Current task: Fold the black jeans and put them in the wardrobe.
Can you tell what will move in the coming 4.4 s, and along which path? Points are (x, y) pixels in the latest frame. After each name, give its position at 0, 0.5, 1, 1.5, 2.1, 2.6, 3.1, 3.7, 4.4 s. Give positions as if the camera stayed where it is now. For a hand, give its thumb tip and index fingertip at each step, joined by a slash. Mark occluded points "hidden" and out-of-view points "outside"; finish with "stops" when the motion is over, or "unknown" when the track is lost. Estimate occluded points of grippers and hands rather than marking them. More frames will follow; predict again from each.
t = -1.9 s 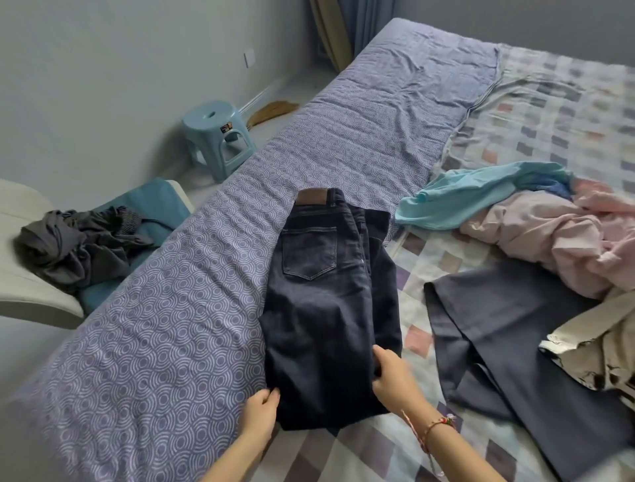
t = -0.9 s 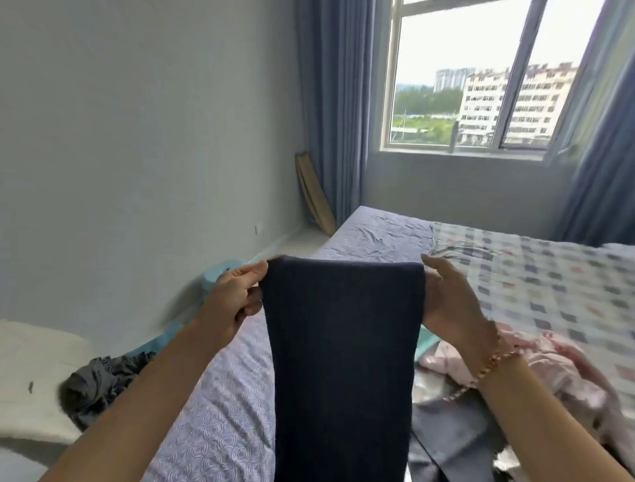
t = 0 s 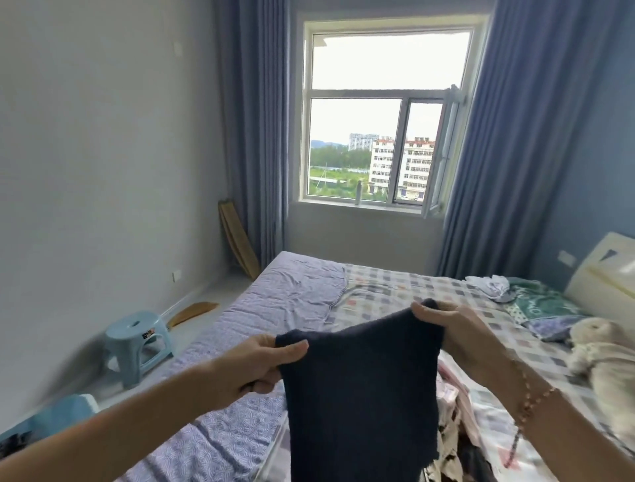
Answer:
black jeans: (362, 403) (350, 414) (397, 459) outside (364, 424) (372, 445) outside outside outside
left hand: (308, 342)/(295, 356) (317, 293)/(309, 292) (297, 343)/(296, 344) (321, 350)/(317, 354) (334, 354)/(328, 331) (321, 402)/(285, 379) (295, 388)/(290, 383) outside outside
right hand: (410, 303)/(405, 313) (412, 333)/(409, 331) (418, 322)/(417, 329) (424, 336)/(417, 320) (424, 350)/(422, 339) (428, 382)/(437, 380) (371, 391)/(369, 382) outside outside

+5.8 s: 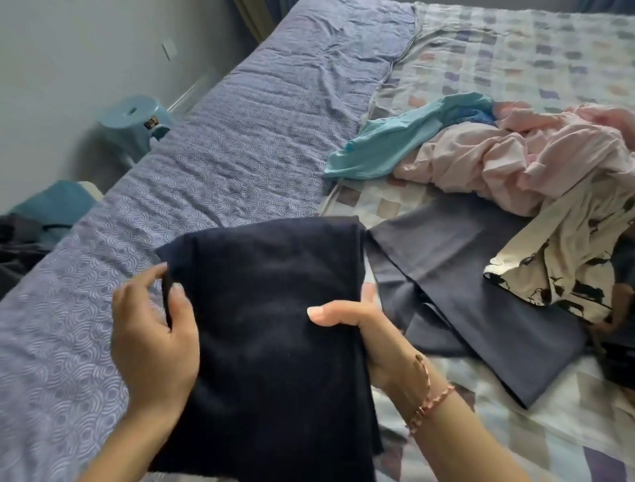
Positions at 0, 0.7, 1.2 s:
black jeans: (270, 343) (227, 281) (232, 281)
gray skirt: (466, 288) (463, 271) (480, 295)
left hand: (186, 289)/(177, 282) (312, 294)/(314, 285) (249, 311)/(251, 337)
right hand: (313, 337)/(296, 328) (464, 318)/(463, 298) (368, 331)/(372, 327)

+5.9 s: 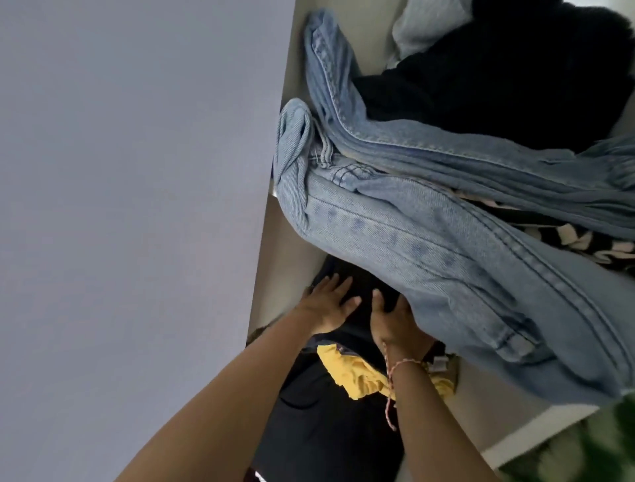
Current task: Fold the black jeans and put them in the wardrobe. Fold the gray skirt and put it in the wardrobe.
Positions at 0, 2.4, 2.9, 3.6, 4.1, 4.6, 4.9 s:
black jeans: (359, 303) hidden hidden hidden (300, 355) stops
stack of folded black, brown and cream clothes: hidden hidden hidden (323, 375) (360, 296) (372, 296) (377, 314)

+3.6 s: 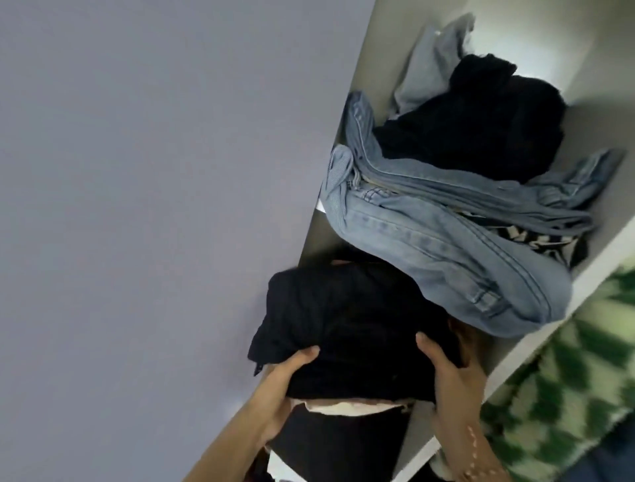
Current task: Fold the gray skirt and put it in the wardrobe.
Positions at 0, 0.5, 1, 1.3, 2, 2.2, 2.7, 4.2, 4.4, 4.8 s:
stack of folded black, brown and cream clothes: (357, 333) (375, 284) (381, 289) (389, 298) hidden hidden hidden hidden hidden hidden
left hand: (329, 359)/(325, 349) (352, 255)/(343, 267) (340, 277)/(333, 288) (315, 370)/(313, 371) unknown
right hand: (417, 327)/(437, 318) (352, 317)/(382, 262) (370, 325)/(383, 275) (335, 362)/(354, 301) unknown

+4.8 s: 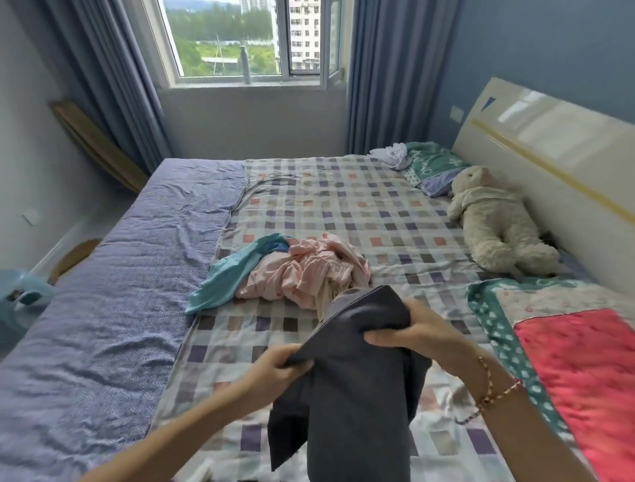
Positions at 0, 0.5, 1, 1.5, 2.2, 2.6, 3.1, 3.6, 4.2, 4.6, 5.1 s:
gray skirt: (352, 383) (320, 410) (302, 461) (286, 314) (288, 415) (289, 420) (286, 394) (281, 347) (267, 329) (235, 369) (223, 363)
left hand: (315, 364)/(322, 368) (207, 388)/(214, 397) (152, 458)/(152, 435) (150, 325)/(154, 320) (217, 481)/(207, 462) outside (204, 404)/(197, 404) (144, 323)/(149, 331) (78, 273)/(115, 269) (71, 264)/(83, 261) (103, 248)/(104, 247)
right hand: (364, 338)/(355, 315) (419, 386)/(421, 365) (406, 438)/(414, 420) (409, 327)/(406, 335) (344, 474)/(351, 459) outside (356, 423)/(365, 411) (398, 318)/(386, 314) (409, 300)/(383, 281) (339, 349)/(332, 345) (298, 346)/(273, 335)

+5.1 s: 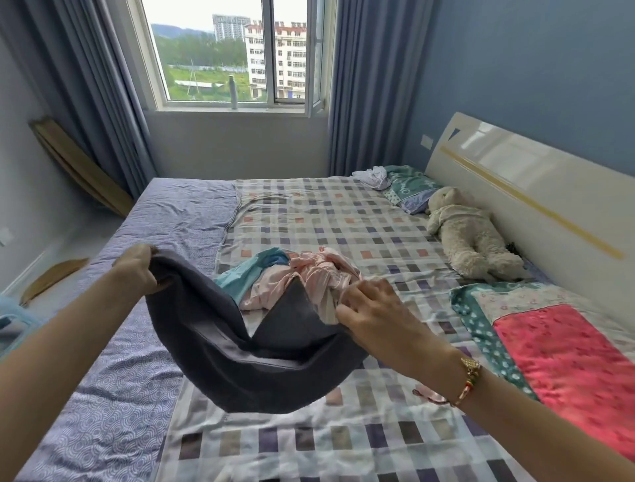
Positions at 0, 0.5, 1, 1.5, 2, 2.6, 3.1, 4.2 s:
gray skirt: (258, 358) (289, 320) (339, 343) (316, 388) (308, 370) (298, 296) (295, 458) (356, 450)
left hand: (161, 253)/(162, 252) (294, 217)/(295, 195) (333, 258)/(342, 253) (245, 401)/(259, 390) (267, 327)/(273, 328) (226, 274)/(255, 266) outside (350, 423)/(349, 429)
right hand: (353, 321)/(335, 312) (315, 312)/(293, 308) (330, 269)/(341, 259) (333, 333)/(341, 325) (329, 311)/(331, 291) (336, 279)/(329, 258) outside (395, 463)/(397, 462)

